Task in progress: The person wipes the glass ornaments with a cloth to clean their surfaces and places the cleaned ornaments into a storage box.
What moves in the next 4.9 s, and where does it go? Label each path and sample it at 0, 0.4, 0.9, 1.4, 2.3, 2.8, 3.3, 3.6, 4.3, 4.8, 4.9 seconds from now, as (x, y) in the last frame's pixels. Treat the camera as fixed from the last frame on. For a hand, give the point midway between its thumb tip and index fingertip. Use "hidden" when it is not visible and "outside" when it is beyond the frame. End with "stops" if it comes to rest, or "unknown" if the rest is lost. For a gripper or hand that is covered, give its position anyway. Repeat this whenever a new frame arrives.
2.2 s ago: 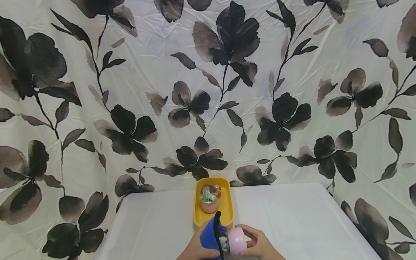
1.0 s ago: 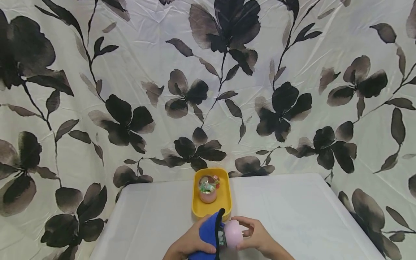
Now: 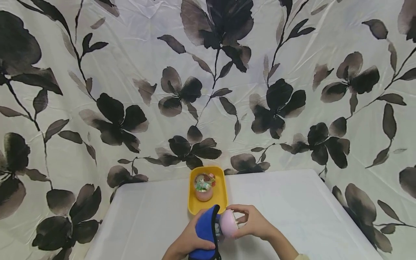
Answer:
left hand: (209, 221) (204, 208) (207, 215) (208, 219) (202, 207) (209, 218) (202, 210) stops
right hand: (222, 219) (223, 215) (214, 224) (222, 215) (216, 230) (220, 219) (220, 220) (220, 221) (213, 222) (215, 221) (216, 219)

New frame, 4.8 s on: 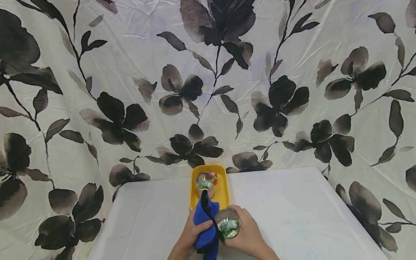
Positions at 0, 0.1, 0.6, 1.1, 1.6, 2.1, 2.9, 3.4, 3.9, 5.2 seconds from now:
blue cloth with black trim: (206, 225) (206, 225) (204, 225) (207, 227) (207, 226) (207, 230) (204, 232) (203, 230) (202, 235) (204, 233)
left hand: (204, 205) (203, 206) (199, 207) (206, 215) (207, 212) (210, 215) (204, 218) (203, 217) (204, 224) (207, 222)
right hand: (217, 220) (218, 218) (225, 213) (223, 217) (216, 223) (223, 226) (219, 226) (217, 222) stops

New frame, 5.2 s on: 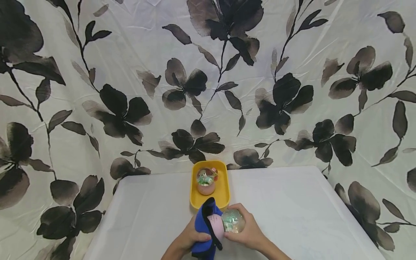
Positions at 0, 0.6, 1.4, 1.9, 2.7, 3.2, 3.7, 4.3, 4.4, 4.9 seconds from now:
glass snow globe with light pink base: (227, 223) (226, 220) (228, 232) (234, 222) (226, 222) (218, 221) (226, 226) (229, 217) (229, 216) (230, 220)
blue cloth with black trim: (205, 228) (207, 230) (208, 231) (215, 228) (206, 227) (202, 219) (206, 226) (210, 229) (211, 229) (207, 226)
left hand: (208, 217) (211, 224) (211, 222) (214, 216) (206, 213) (202, 209) (207, 216) (211, 220) (212, 219) (209, 212)
right hand: (219, 217) (215, 217) (220, 231) (225, 219) (220, 220) (215, 221) (221, 220) (221, 210) (220, 210) (223, 216)

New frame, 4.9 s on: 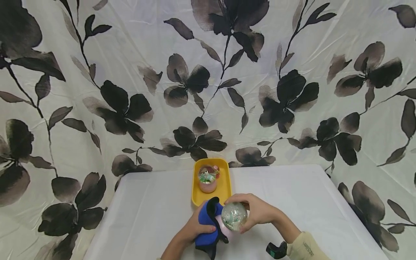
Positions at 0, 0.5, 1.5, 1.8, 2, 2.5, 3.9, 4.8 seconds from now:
glass snow globe with light pink base: (232, 219) (239, 212) (221, 183) (220, 183) (220, 184) (219, 187) (218, 194) (219, 194)
blue cloth with black trim: (209, 225) (208, 232) (207, 239) (207, 238) (206, 239) (206, 238) (200, 231) (172, 215)
left hand: (211, 211) (210, 218) (207, 225) (207, 224) (206, 225) (206, 225) (199, 219) (171, 200)
right hand: (225, 215) (235, 203) (214, 175) (211, 177) (211, 177) (210, 181) (209, 189) (222, 189)

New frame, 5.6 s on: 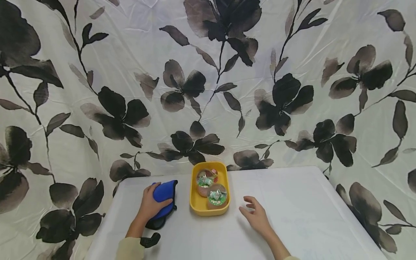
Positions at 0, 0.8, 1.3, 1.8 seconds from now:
left hand: (161, 189) (172, 192) (181, 197) unknown
right hand: (236, 200) (240, 205) (242, 208) unknown

